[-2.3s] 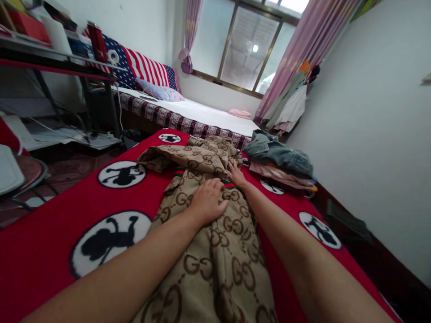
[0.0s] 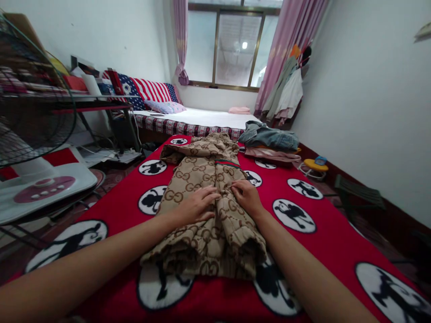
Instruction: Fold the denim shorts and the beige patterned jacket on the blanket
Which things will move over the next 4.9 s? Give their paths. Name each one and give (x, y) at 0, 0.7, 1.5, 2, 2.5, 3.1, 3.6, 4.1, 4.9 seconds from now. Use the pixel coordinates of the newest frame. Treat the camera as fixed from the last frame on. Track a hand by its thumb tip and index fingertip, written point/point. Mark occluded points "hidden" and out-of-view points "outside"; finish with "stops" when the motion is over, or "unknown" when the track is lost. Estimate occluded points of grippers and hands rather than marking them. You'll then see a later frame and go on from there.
beige patterned jacket: (207, 193) (205, 192) (199, 190) (196, 187) (207, 188) (210, 193) (213, 191) (217, 182) (214, 184)
left hand: (213, 213)/(222, 199) (204, 227)/(215, 233) (181, 154)/(176, 150) (184, 130)/(175, 120) (196, 183)/(208, 170) (212, 200)/(220, 203) (215, 158)/(216, 162) (213, 156)/(215, 163) (212, 160)/(212, 153)
right hand: (233, 187)/(228, 188) (225, 173)/(225, 166) (205, 183)/(201, 184) (210, 178)/(206, 177) (249, 159)/(234, 161) (231, 170)/(230, 169) (241, 170)/(238, 173) (240, 143)/(241, 145) (224, 149)/(224, 148)

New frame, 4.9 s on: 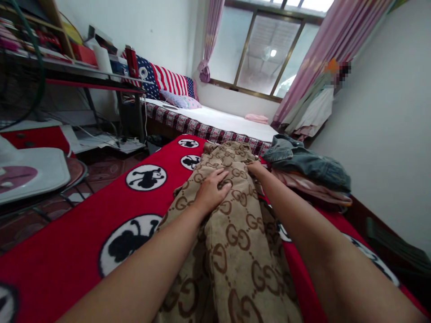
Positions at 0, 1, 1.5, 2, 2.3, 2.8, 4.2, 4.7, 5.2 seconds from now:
beige patterned jacket: (226, 215) (229, 252) (222, 243) (224, 229) (224, 233) (220, 244) outside (242, 185) (235, 186)
left hand: (231, 184)/(232, 174) (226, 181)/(229, 176) (229, 188)/(229, 176) (233, 195)/(232, 179) (231, 198)/(231, 180) (232, 209)/(235, 190) outside (243, 166)/(238, 151) (233, 190)/(229, 178)
right hand: (244, 166)/(245, 165) outside/(262, 301) (257, 239)/(246, 199) (228, 194)/(227, 178) (241, 196)/(244, 184) (247, 238)/(240, 216) outside (273, 176)/(276, 163) (254, 196)/(254, 186)

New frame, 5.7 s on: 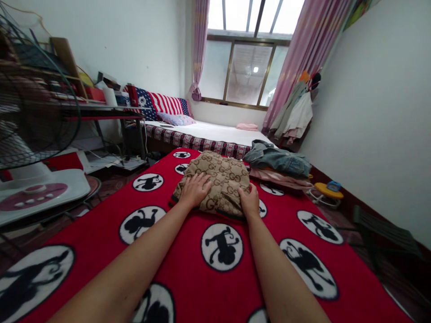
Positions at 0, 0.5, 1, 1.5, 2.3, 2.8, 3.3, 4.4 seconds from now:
beige patterned jacket: (217, 182) (215, 181) (210, 182) (211, 185) (210, 189) (211, 188) (215, 186) (212, 184)
left hand: (210, 183)/(210, 176) (201, 179)/(195, 169) (181, 188)/(182, 185) (221, 177)/(218, 169) (209, 171)/(203, 162) (212, 176)/(203, 170) (205, 183)/(201, 179) (175, 190)/(174, 194)
right hand: (240, 188)/(249, 183) (240, 191)/(245, 178) (226, 183)/(231, 170) (218, 192)/(216, 184) (224, 177)/(226, 173) (222, 180)/(226, 174) (232, 193)/(231, 187) (248, 205)/(248, 208)

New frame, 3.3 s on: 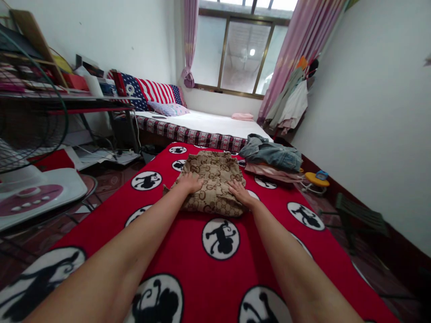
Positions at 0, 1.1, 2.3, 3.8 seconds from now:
left hand: (203, 180)/(198, 176) (173, 189)/(173, 192) (229, 205)/(232, 198) (187, 180)/(188, 176)
right hand: (229, 188)/(227, 182) (244, 200)/(243, 202) (245, 194)/(243, 194) (220, 208)/(224, 191)

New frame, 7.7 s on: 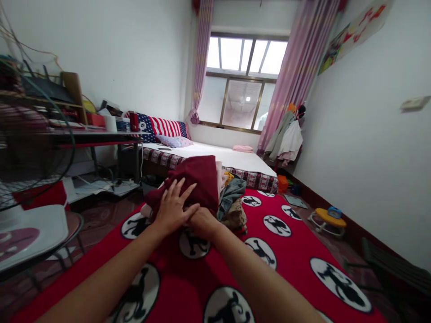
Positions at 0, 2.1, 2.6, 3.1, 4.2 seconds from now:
beige patterned jacket: (236, 218) hidden (177, 219) hidden (192, 215)
folded denim shorts: (231, 193) hidden hidden (227, 213) (227, 213)
maroon garment: (192, 181) (202, 170) (205, 184) (204, 246) (276, 275)
pale pink printed shirt: (219, 178) hidden (162, 186) (167, 188) (178, 184)
left hand: (196, 206)/(197, 187) (221, 206)/(219, 204) (217, 214)/(221, 215) outside (171, 185)/(157, 173)

